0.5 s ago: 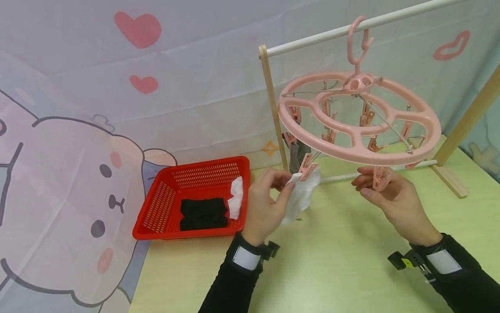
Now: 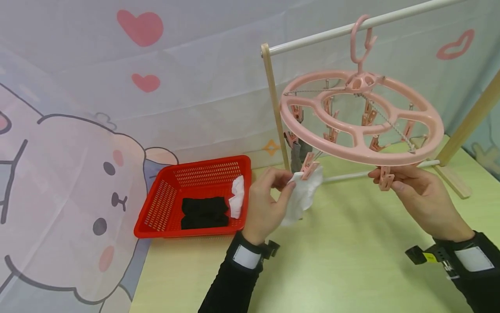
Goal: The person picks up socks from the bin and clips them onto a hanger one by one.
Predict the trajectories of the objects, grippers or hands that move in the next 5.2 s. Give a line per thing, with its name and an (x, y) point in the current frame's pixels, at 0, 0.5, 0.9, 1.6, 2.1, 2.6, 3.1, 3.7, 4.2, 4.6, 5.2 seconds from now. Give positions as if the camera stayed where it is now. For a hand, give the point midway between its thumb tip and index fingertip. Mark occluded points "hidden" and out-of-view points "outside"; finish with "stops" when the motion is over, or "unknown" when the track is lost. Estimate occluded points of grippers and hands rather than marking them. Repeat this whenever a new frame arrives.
white sock: (237, 197) (237, 197) (237, 197) (237, 197) (237, 197) (237, 197) (236, 194) (232, 185) (227, 181) (227, 178) (249, 190)
left hand: (297, 178) (297, 179) (284, 178) (234, 172) (235, 179) (243, 195) (243, 197) (234, 174) (229, 164) (229, 164) (249, 172)
right hand: (381, 175) (376, 174) (372, 180) (352, 180) (338, 179) (337, 180) (336, 180) (337, 180) (339, 178) (340, 176) (334, 179)

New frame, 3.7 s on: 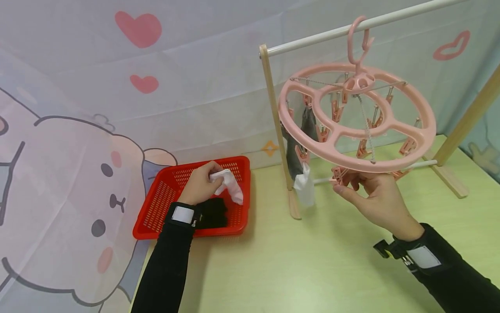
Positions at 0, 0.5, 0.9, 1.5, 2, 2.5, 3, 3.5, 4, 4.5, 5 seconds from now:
pink round clip hanger: (357, 113) (358, 113) (358, 113) (357, 114) (360, 117) (363, 119) stops
white sock: (304, 186) (304, 186) (304, 186) (304, 186) (299, 178) (294, 162) stops
white sock: (231, 185) (227, 182) (226, 179) (250, 191) (281, 202) (294, 203) (298, 205) stops
left hand: (233, 174) (228, 165) (228, 164) (248, 173) (277, 183) (288, 184) (293, 185) stops
right hand: (336, 180) (338, 178) (339, 176) (333, 179) (317, 178) (305, 173) stops

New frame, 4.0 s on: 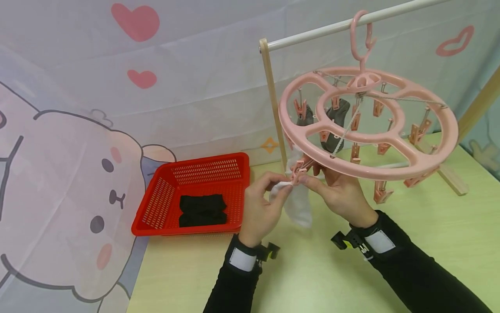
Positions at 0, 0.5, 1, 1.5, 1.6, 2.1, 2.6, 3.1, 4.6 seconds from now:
white sock: (298, 204) (298, 205) (299, 204) (301, 202) (302, 203) (296, 203) (288, 202) (285, 202) (330, 195)
left hand: (294, 182) (294, 181) (295, 179) (294, 180) (294, 181) (291, 182) (287, 181) (285, 181) (275, 184)
right hand: (303, 168) (304, 169) (304, 169) (304, 169) (304, 169) (307, 169) (321, 179) (359, 198) (375, 188)

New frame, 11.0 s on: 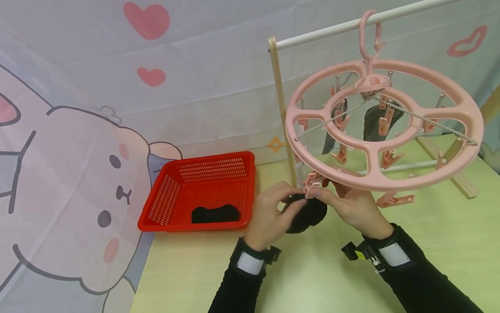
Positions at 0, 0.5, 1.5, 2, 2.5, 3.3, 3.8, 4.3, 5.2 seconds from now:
right hand: (314, 179) (315, 181) (314, 184) (316, 180) (319, 179) (337, 194) (381, 189) (388, 187) (393, 188)

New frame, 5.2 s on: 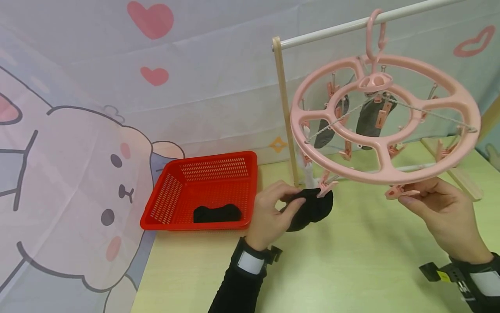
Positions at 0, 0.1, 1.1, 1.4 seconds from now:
black sock: (312, 208) (312, 208) (329, 210) (329, 210)
left hand: (306, 193) (307, 193) (281, 187) unknown
right hand: (398, 190) (399, 188) (379, 190) unknown

